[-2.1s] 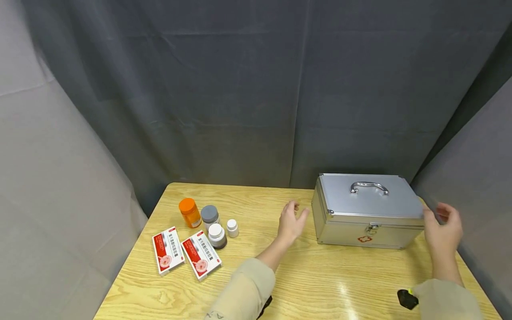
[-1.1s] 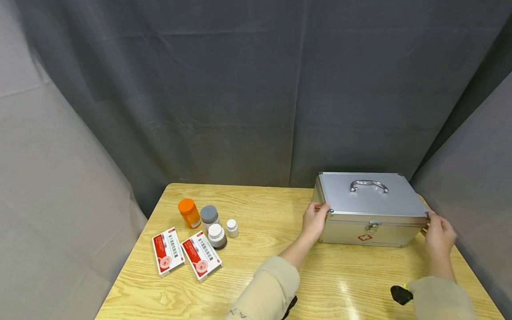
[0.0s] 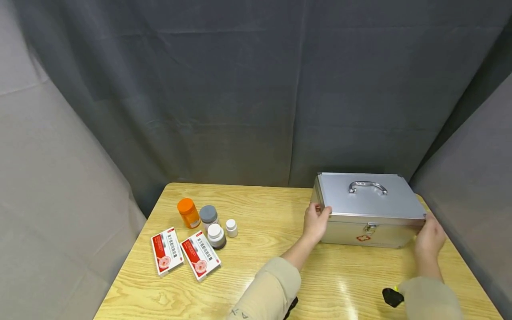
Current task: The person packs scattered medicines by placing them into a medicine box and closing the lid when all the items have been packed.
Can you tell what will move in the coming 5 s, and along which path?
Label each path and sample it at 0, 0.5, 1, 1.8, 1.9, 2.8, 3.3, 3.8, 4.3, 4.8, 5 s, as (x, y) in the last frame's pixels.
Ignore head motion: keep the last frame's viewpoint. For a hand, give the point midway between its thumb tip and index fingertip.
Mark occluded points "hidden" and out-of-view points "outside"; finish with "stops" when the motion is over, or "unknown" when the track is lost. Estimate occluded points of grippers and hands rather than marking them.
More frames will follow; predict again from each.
silver metal medicine box with hinged lid: (367, 211) (363, 211) (357, 212) (345, 212) (342, 212) (321, 211) (314, 211) (306, 212) (301, 213) stops
left hand: (333, 205) (327, 205) (321, 205) (308, 205) (305, 205) (285, 205) (278, 205) (270, 206) (264, 207) stops
right hand: (428, 215) (423, 221) (417, 222) (403, 221) (400, 221) (376, 217) (369, 217) (360, 219) (355, 220) stops

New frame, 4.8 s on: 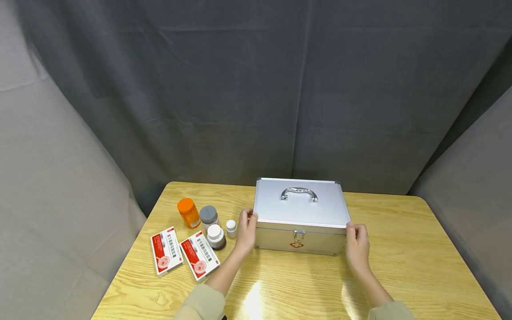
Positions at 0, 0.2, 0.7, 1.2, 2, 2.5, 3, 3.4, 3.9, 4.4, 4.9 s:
left hand: (263, 211) (263, 211) (261, 212) (262, 212) (260, 208) (266, 212) (267, 213) (266, 214) (267, 211) (267, 205) (267, 198)
right hand: (355, 226) (355, 226) (356, 227) (356, 227) (356, 218) (348, 219) (348, 219) (348, 220) (349, 217) (350, 212) (350, 204)

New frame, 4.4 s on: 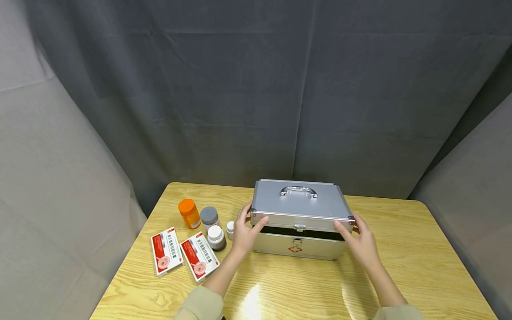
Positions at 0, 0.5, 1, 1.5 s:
left hand: (267, 207) (267, 200) (268, 193) (268, 186)
right hand: (348, 215) (348, 208) (349, 200) (349, 194)

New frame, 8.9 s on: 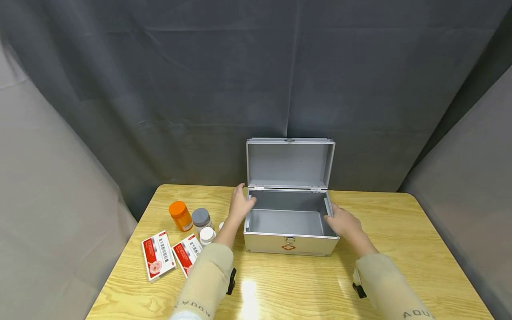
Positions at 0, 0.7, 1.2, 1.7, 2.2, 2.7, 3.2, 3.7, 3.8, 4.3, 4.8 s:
left hand: (257, 190) (257, 202) (255, 204) (254, 209) (254, 211) (254, 211) (254, 211) (253, 211) (253, 212) (253, 210) (249, 207)

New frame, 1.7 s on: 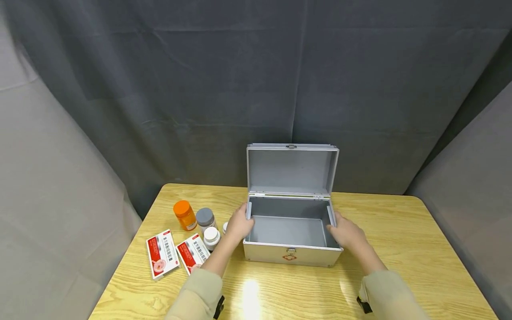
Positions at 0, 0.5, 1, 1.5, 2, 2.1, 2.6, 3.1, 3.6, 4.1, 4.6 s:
left hand: (258, 210) (258, 211) (258, 211) (258, 211) (257, 212) (257, 212) (257, 211) (253, 208) (229, 206) (203, 208) (183, 212)

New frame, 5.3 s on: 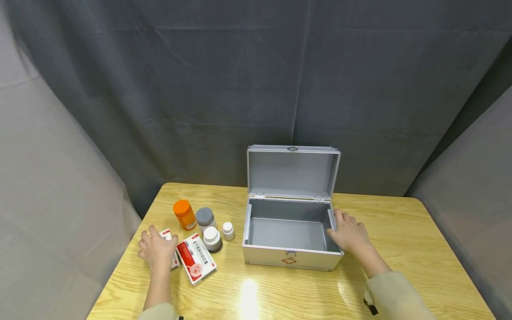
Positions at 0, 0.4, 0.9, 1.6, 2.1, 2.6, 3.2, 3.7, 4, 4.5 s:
red and white medicine carton: (162, 253) (162, 253) (162, 253) (163, 253) (162, 253) (162, 253) (161, 253) (160, 251) (160, 248) (158, 239)
left hand: (174, 230) (174, 233) (174, 237) (171, 241) (169, 243) (169, 242) (168, 243) (167, 241) (167, 238) (166, 229)

